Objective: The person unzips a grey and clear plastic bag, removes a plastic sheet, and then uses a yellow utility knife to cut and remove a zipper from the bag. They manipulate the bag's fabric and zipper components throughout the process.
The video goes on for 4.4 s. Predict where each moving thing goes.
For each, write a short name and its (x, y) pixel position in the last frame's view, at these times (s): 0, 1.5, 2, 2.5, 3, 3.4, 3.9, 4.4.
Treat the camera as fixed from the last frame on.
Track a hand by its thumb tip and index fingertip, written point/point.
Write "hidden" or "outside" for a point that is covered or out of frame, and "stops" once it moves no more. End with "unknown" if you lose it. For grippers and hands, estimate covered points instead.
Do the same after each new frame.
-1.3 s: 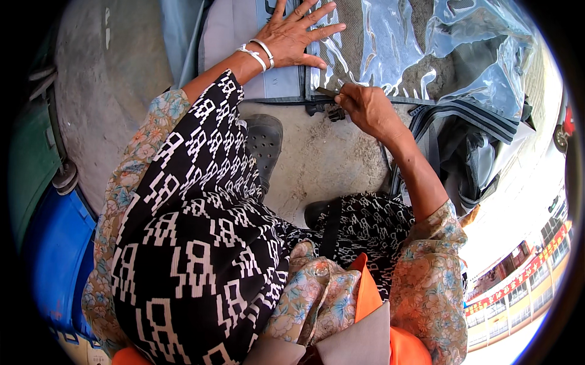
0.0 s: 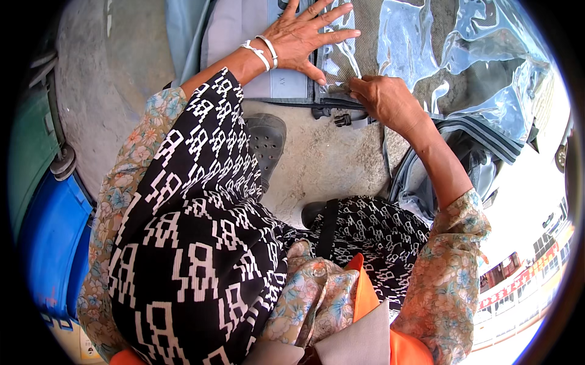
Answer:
yellow utility knife: (355, 93) (350, 95) (342, 93) (342, 101) (341, 99) (344, 93) (334, 95) (328, 98)
right hand: (356, 94)/(358, 89) (350, 95)/(356, 93) (345, 93)/(349, 90) (341, 97)/(344, 110) (343, 94)/(348, 92) (347, 93)/(350, 88) (337, 97)/(343, 105) (330, 99)/(333, 105)

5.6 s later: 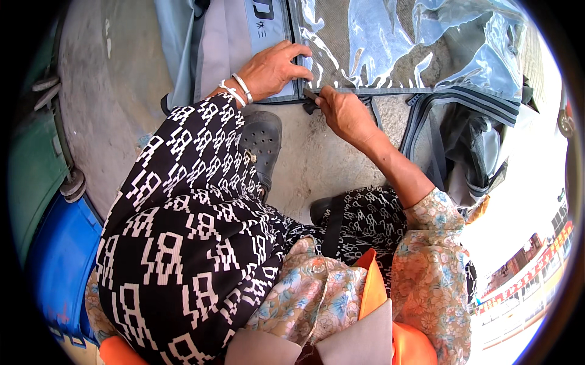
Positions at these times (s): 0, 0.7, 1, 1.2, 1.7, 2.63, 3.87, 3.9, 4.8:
yellow utility knife: (319, 99) (322, 87) (315, 82) (313, 86) (325, 89) (320, 72) (309, 67) (308, 66) (304, 77)
left hand: (295, 74)/(304, 73) (297, 85)/(294, 81) (296, 84)/(287, 82) (295, 83)/(287, 84) (297, 87)/(288, 88) (293, 84)/(284, 84) (284, 89)/(278, 89) stops
right hand: (318, 99)/(327, 102) (323, 87)/(331, 93) (316, 82)/(321, 89) (314, 88)/(320, 94) (327, 95)/(328, 85) (323, 81)/(323, 72) (313, 73)/(315, 67) (313, 72)/(315, 66) (309, 85)/(312, 78)

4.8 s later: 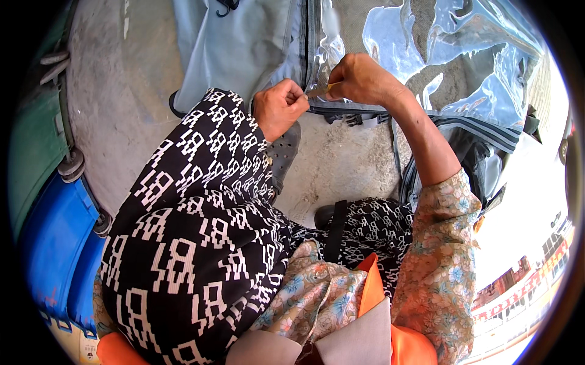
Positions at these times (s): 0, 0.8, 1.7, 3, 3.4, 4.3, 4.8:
grey and clear plastic zippered bag: (371, 57) (371, 55) (368, 54) (368, 49) (365, 52) (357, 48) (357, 51)
yellow utility knife: (328, 88) (335, 69) (345, 46) (339, 154) stops
left hand: (301, 97)/(295, 97) (303, 91)/(296, 91) (311, 88)/(299, 88) (302, 74)/(292, 77) (296, 83)/(285, 80) (278, 88)/(276, 94) (285, 83)/(281, 87)
right hand: (331, 95)/(333, 88) (338, 75)/(339, 68) (349, 50)/(352, 43) (314, 83)/(326, 75) (319, 48)/(331, 28) (312, 55)/(318, 38) (297, 83)/(307, 78)

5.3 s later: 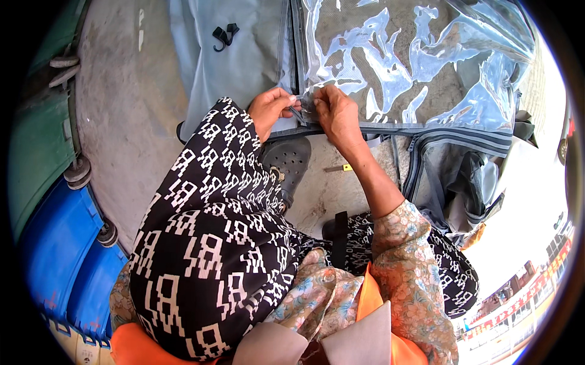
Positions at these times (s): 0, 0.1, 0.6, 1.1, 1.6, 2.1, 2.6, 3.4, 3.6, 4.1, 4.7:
left hand: (293, 97)/(295, 101) (292, 96)/(295, 100) (301, 108)/(296, 107) (315, 115)/(308, 116) (317, 114)/(310, 117) (313, 115)/(305, 113) (320, 111)/(309, 113) (326, 119)/(317, 122) (322, 117)/(314, 122) (315, 118)/(312, 116) (299, 112)/(311, 102)
right hand: (318, 102)/(320, 98) (318, 104)/(319, 99) (318, 110)/(323, 110) (324, 111)/(327, 114) (317, 123)/(327, 118) (323, 119)/(325, 119) (330, 114)/(337, 118) (333, 110)/(337, 112) (329, 113)/(336, 117) (326, 113)/(325, 117) (320, 119)/(326, 104)

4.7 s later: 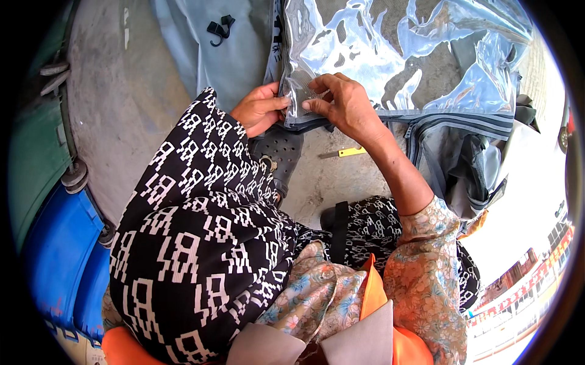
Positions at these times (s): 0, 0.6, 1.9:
yellow utility knife: (344, 152) (344, 152) (294, 152)
left hand: (288, 98)/(301, 87) (291, 91)/(306, 82) (312, 97)/(311, 95)
right hand: (310, 104)/(316, 88) (308, 104)/(317, 94) (291, 160)/(289, 159)

